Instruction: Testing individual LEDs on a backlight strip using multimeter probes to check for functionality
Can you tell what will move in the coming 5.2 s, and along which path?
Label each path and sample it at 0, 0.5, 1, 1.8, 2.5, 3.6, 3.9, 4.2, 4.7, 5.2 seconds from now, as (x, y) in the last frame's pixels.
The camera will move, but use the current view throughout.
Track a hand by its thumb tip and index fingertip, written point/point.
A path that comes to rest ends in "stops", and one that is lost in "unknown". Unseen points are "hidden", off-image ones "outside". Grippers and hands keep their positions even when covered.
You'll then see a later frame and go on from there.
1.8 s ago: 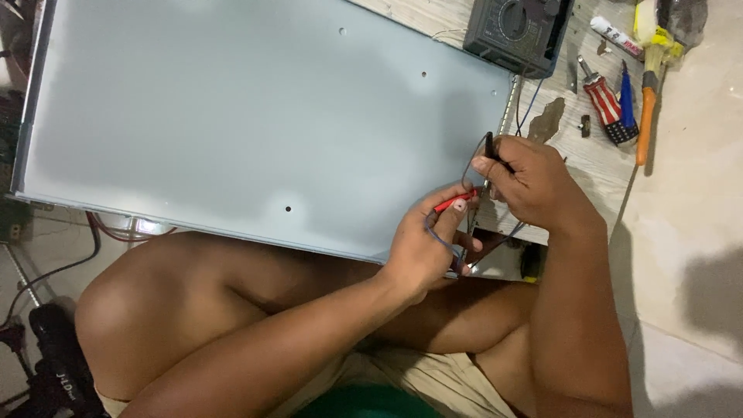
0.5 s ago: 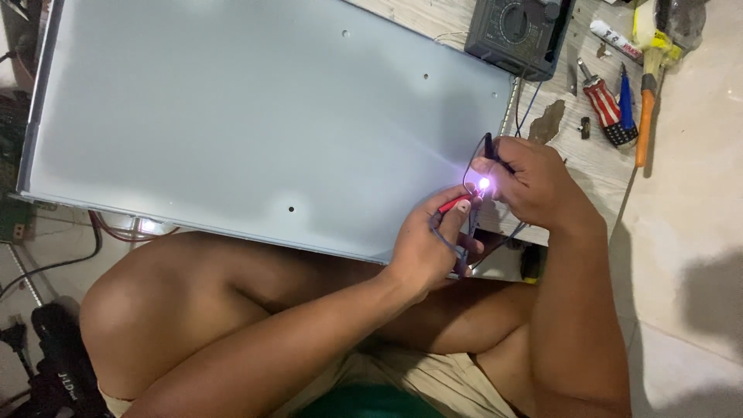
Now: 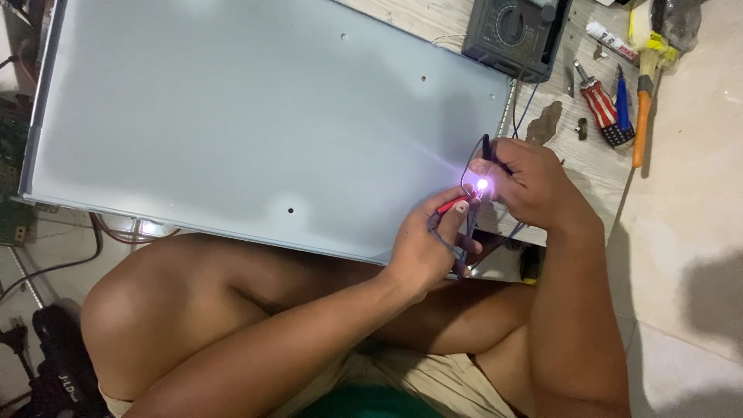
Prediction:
right hand: (478, 157)/(485, 179) (494, 155)/(498, 184) (488, 150)/(495, 183) (485, 146)/(488, 169) stops

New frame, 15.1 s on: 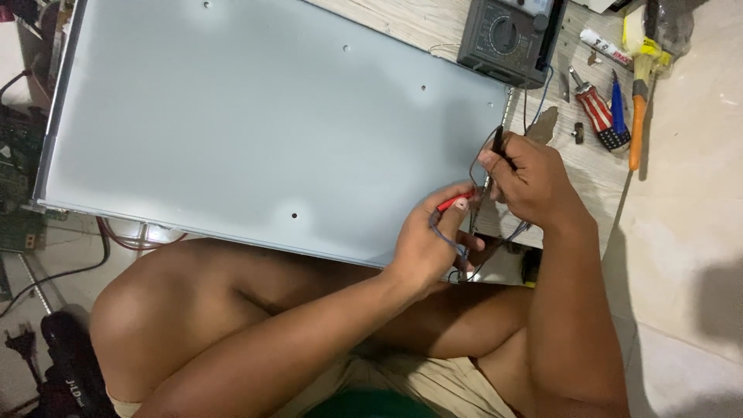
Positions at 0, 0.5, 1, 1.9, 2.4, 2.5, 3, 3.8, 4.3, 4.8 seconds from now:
red multimeter probe: (456, 200) (454, 196) (455, 194) (460, 192) (457, 190) (457, 191) (459, 190) (460, 187) stops
black multimeter probe: (496, 147) (493, 148) (492, 147) (494, 144) (495, 143) (493, 143) (495, 144) (505, 135) (503, 135) (498, 136)
left hand: (456, 202)/(465, 187) (457, 198)/(464, 183) (461, 197)/(466, 185) (465, 193)/(469, 182) (464, 191)/(469, 181) (463, 191)/(468, 180) (464, 191)/(470, 181) (460, 190)/(469, 176) stops
right hand: (490, 150)/(490, 172) (487, 150)/(488, 174) (483, 149)/(489, 173) (487, 145)/(492, 170) (488, 144)/(490, 166) (487, 144)/(489, 166) (488, 144)/(491, 168) (496, 140)/(501, 172) (494, 135)/(500, 166) (490, 136)/(494, 167)

